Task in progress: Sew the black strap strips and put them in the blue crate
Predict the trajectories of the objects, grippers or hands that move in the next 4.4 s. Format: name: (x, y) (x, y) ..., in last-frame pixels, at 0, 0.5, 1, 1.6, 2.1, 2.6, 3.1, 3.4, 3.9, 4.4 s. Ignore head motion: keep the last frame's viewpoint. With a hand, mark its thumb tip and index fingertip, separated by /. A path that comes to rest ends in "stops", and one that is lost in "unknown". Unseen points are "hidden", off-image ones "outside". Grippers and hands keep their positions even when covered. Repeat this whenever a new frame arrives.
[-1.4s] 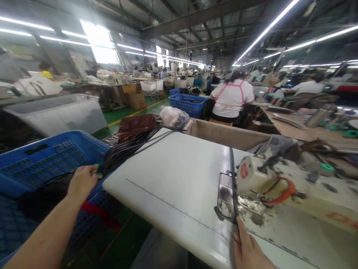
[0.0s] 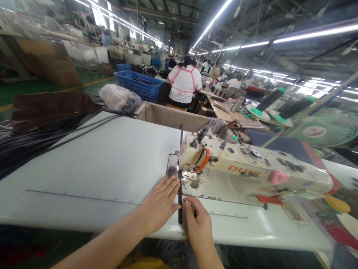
black strap strip: (180, 183) (181, 147) (181, 140) (182, 134) (183, 135) (163, 133) (157, 139) (157, 143) (163, 155) (167, 168)
small thread snips: (194, 211) (194, 212) (194, 212) (193, 213) (193, 214) (192, 214) (191, 215) (191, 214) (192, 215) (196, 224)
left hand: (180, 204)/(181, 185) (178, 200)/(182, 185) (179, 194)/(181, 181) (176, 188)/(181, 177) (178, 166)/(183, 164) (176, 168)/(178, 167) (173, 170)/(176, 171) (172, 173)/(175, 174) (177, 189)/(179, 179) (172, 193)/(178, 183)
right hand: (187, 200)/(182, 200) (187, 201)/(182, 202) (187, 202)/(182, 204) (187, 204)/(182, 204) (188, 205)/(183, 206) (188, 207)/(182, 208) (188, 208)/(182, 208) (188, 208)/(182, 209) (188, 208)/(182, 208) (191, 214)/(184, 214)

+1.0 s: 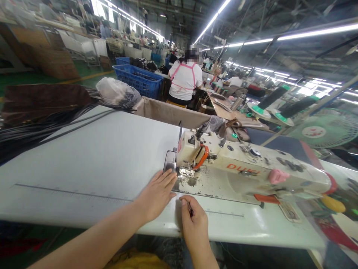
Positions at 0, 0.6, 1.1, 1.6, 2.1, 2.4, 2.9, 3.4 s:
black strap strip: (180, 136) (181, 131) (182, 132) (161, 129) (155, 135) (155, 139) (161, 152) (164, 164)
small thread snips: (190, 209) (189, 210) (189, 211) (189, 212) (188, 212) (188, 211) (188, 212) (192, 221)
left hand: (176, 191)/(178, 178) (173, 185)/(178, 174) (175, 163)/(181, 161) (174, 165)/(176, 164) (170, 167)/(173, 168) (169, 170)/(173, 171) (174, 186)/(176, 176) (169, 190)/(175, 180)
right hand: (184, 199)/(178, 201) (184, 201)/(179, 201) (185, 202)/(179, 203) (185, 204)/(179, 205) (184, 205)/(179, 205) (184, 205)/(179, 206) (185, 205)/(179, 205) (187, 211)/(180, 211)

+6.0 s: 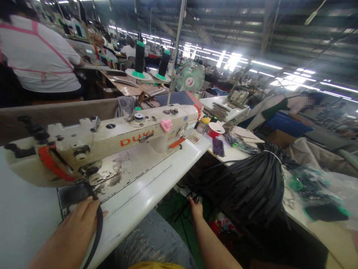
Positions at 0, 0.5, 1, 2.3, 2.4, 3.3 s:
black strap strip: hidden (105, 225) (108, 224) (101, 199) (101, 199) (78, 179)
black strap strip: hidden hidden (182, 189) (142, 186) (138, 185) (132, 188)
small thread snips: hidden (189, 197) (193, 186) (155, 194) (152, 195) (146, 194)

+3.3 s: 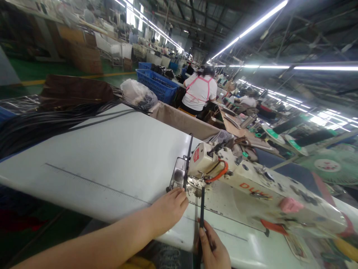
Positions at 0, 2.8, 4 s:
black strap strip: (186, 173) (190, 147) (148, 149)
black strap strip: (202, 217) (185, 200) (188, 186)
small thread snips: (209, 239) (189, 213) (166, 184)
left hand: (184, 205)/(188, 200) (186, 162)/(188, 161) (151, 178)/(149, 177)
right hand: (200, 227)/(198, 219) (187, 209)/(185, 196) (170, 178)/(159, 188)

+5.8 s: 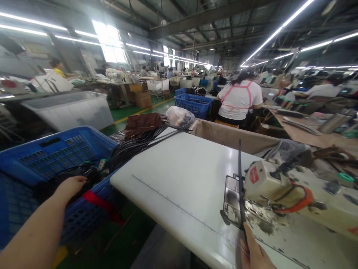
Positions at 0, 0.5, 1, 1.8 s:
black strap strip: hidden hidden (243, 199) (249, 232)

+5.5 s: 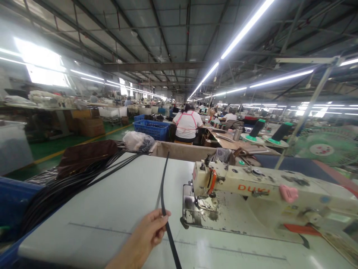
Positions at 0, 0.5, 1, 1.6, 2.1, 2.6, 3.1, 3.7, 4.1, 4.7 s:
black strap strip: (164, 213) (184, 225) (178, 223) (154, 223) (146, 220) (144, 220) (168, 203) (182, 213) (174, 214) (171, 198)
small thread snips: hidden outside outside outside outside outside outside (196, 245) (196, 241) (238, 243)
left hand: (171, 214)/(171, 217) (194, 230)/(190, 233) (149, 185)/(150, 184) (104, 184)/(105, 187) (100, 192)/(103, 191) (99, 196)/(100, 192) (137, 176)/(140, 174) (185, 220)/(185, 220) (175, 224)/(170, 205) (170, 245)/(176, 222)

